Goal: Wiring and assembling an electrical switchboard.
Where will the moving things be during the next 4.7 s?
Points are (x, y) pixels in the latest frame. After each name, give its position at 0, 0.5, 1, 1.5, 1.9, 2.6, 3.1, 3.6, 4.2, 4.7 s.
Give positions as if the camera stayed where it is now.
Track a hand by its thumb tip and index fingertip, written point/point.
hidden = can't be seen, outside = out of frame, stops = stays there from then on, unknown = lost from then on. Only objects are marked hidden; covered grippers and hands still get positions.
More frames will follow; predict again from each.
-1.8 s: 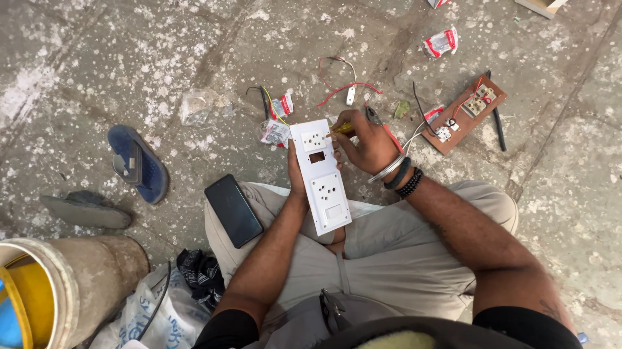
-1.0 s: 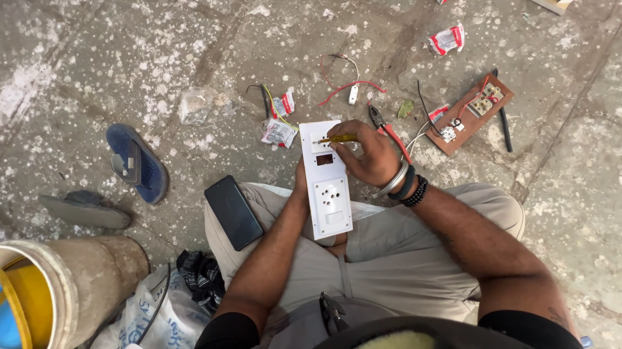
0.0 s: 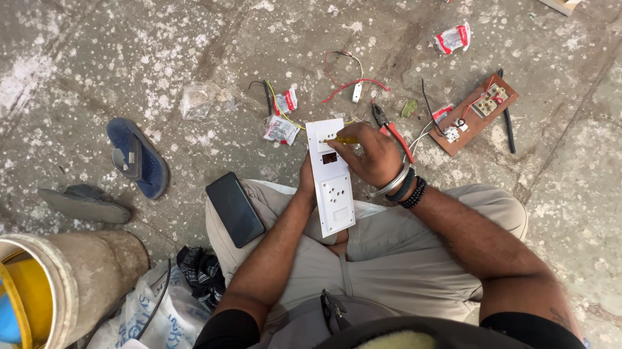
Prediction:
white switchboard panel: (330, 177) (330, 181) (331, 182) (318, 187) (321, 188) (321, 191) (319, 188) (319, 189) (324, 178) (329, 157)
yellow screwdriver: (344, 140) (344, 141) (345, 139) (329, 145) (333, 148) (333, 147) (328, 148) (332, 150) (370, 138) (357, 146)
left hand: (313, 147)/(331, 145) (315, 149)/(336, 148) (314, 147)/(334, 144) (303, 147)/(327, 144) (307, 148)/(330, 149) (308, 148)/(333, 153) (305, 148)/(329, 150) (305, 148)/(330, 149) (303, 141)/(322, 145) (305, 140)/(298, 137)
right hand: (332, 146)/(348, 135) (337, 147)/(344, 133) (338, 148)/(337, 134) (324, 156)/(325, 138) (328, 158)/(329, 140) (324, 157)/(329, 139) (327, 161)/(324, 143) (322, 163)/(331, 139) (364, 133)/(364, 116) (344, 153)/(348, 150)

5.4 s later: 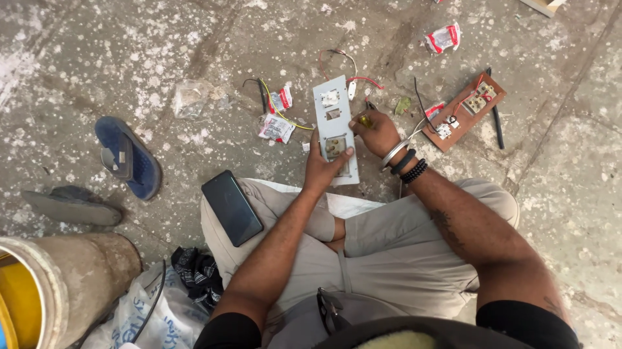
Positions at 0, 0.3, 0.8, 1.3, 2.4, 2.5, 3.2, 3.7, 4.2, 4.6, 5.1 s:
white switchboard panel: (335, 131) (332, 135) (346, 137) (364, 172) (340, 205) stops
yellow screwdriver: (364, 120) (359, 124) (392, 91) (400, 120) hidden hidden (382, 146) (370, 158) (364, 172) (361, 174) (359, 179)
small white switch module: (306, 146) (306, 146) (306, 146) (306, 146) (313, 147) (313, 147) (358, 157) (361, 174) (360, 189) (360, 191) (360, 195)
left hand: (347, 149)/(321, 124) (334, 149)/(336, 136) (319, 141)/(362, 140) (346, 167)/(355, 174) (349, 196)/(338, 192) (351, 194)/(338, 193) (357, 167)/(357, 156) (358, 178)/(356, 180) (344, 177)/(346, 177) (344, 172)/(346, 171) (340, 157)/(338, 156)
right hand: (352, 123)/(355, 123) (345, 130)/(342, 126) (378, 91)/(377, 95) (387, 130)/(394, 129) (318, 152)/(319, 139) (318, 152)/(320, 143) (368, 152)/(369, 152) (362, 166)/(360, 162) (364, 182)/(356, 181) (363, 187)/(355, 181) (365, 177)/(364, 175)

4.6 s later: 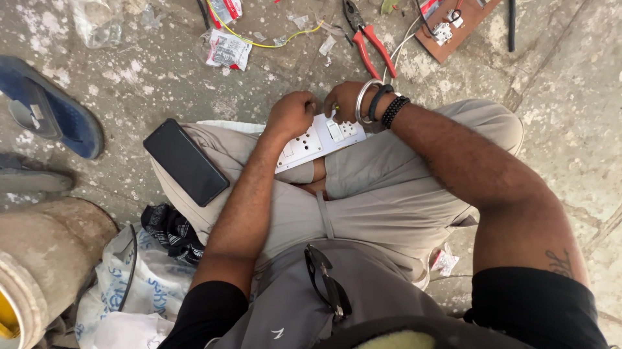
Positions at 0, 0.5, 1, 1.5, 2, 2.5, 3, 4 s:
yellow screwdriver: (334, 108) (333, 113) (332, 119) (331, 125) (337, 79) hidden hidden (357, 83)
small white switch module: (334, 129) (335, 133) (335, 133) (337, 146) (331, 101) (331, 106) (340, 133) (334, 145)
tiny clear screw packet: hidden hidden hidden hidden hidden hidden (295, 103) (284, 66)
left hand: (314, 108)/(316, 106) (307, 90)/(305, 88) (305, 86)/(306, 86) (308, 88)/(308, 87) (329, 117)/(327, 96) (325, 97)/(327, 97) (341, 131)/(340, 123) (293, 62)/(286, 61)
right hand: (338, 124)/(329, 117) (340, 112)/(338, 109) (340, 122)/(330, 120) (338, 144)/(331, 132) (335, 95)/(335, 91) (351, 98)/(353, 91) (344, 84)/(347, 62) (346, 32)/(349, 31)

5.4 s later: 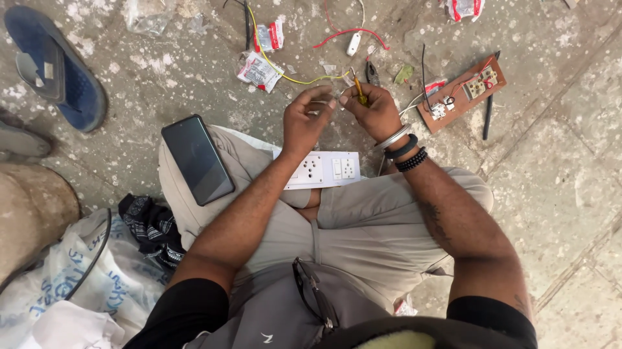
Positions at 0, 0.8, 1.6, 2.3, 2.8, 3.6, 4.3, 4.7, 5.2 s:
yellow screwdriver: (360, 90) (360, 87) (360, 89) hidden hidden hidden (337, 129) (355, 100) (362, 91)
tiny clear screw packet: (335, 95) (338, 99) (336, 99) (323, 94) (333, 98) (328, 100) (320, 101) (335, 99) (347, 101)
left hand: (334, 103)/(331, 90) (332, 100)/(335, 102) (329, 99)/(328, 103) (324, 96)/(325, 95) (330, 100)/(330, 98) (322, 94)/(328, 101) (322, 95)/(327, 101) (332, 97)/(336, 101) (344, 98)/(348, 100)
right hand: (342, 101)/(343, 99) (344, 96)/(343, 92) (341, 102)/(343, 94) (338, 103)/(347, 109) (339, 101)/(347, 121) (334, 105)/(345, 117) (327, 147)/(337, 133) (340, 103)/(343, 109) (354, 96)/(353, 108)

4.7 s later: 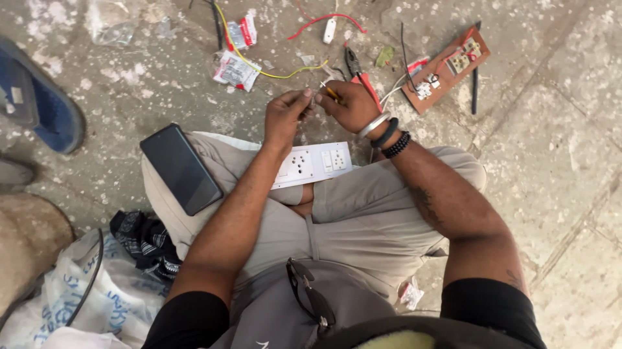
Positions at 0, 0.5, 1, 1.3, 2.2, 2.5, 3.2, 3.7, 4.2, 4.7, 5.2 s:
yellow screwdriver: (332, 94) (339, 85) (349, 78) (350, 78) (337, 90) (336, 93) (327, 93) (326, 94) (294, 157) (329, 87) (326, 92)
tiny clear screw packet: (312, 95) (323, 97) (329, 96) (326, 97) (314, 94) (318, 94) (315, 92) (315, 94) (305, 92) (295, 90) (304, 93)
left hand: (310, 94)/(314, 98) (321, 93)/(326, 95) (323, 97)/(330, 102) (319, 99)/(322, 108) (309, 94)/(315, 94) (313, 96)/(317, 99) (311, 85)/(315, 98) (314, 86)/(319, 104) (297, 68)/(304, 81) (293, 85)/(304, 102) (301, 89)/(307, 103)
right hand: (318, 99)/(322, 104) (332, 91)/(332, 103) (339, 86)/(339, 99) (340, 84)/(338, 100) (319, 96)/(327, 98) (322, 98)/(323, 101) (319, 98)/(321, 99) (321, 100)/(319, 106) (292, 163)/(284, 153) (312, 102)/(316, 94) (308, 101)/(312, 94)

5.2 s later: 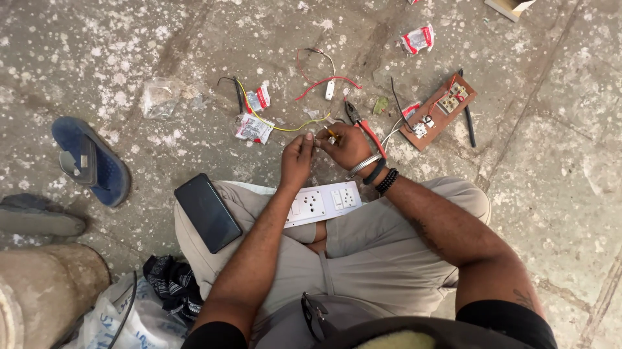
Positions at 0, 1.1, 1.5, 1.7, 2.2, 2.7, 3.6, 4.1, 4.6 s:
yellow screwdriver: (332, 137) (328, 144) (343, 130) (343, 129) (343, 130) (343, 129) (339, 133) (338, 131) (334, 137)
left hand: (311, 136)/(318, 147) (307, 135)/(312, 144) (316, 139)/(317, 139) (314, 138)/(318, 139) (317, 141)/(320, 142) (317, 141)/(314, 142) (312, 141)/(314, 144) (308, 138)/(308, 137) (313, 142)/(314, 148)
right hand: (318, 145)/(321, 139) (315, 148)/(317, 140) (324, 138)/(323, 134) (321, 139)/(323, 136) (323, 138)/(322, 134) (329, 136)/(325, 135) (319, 144)/(319, 140) (322, 142)/(321, 139) (317, 146)/(318, 144)

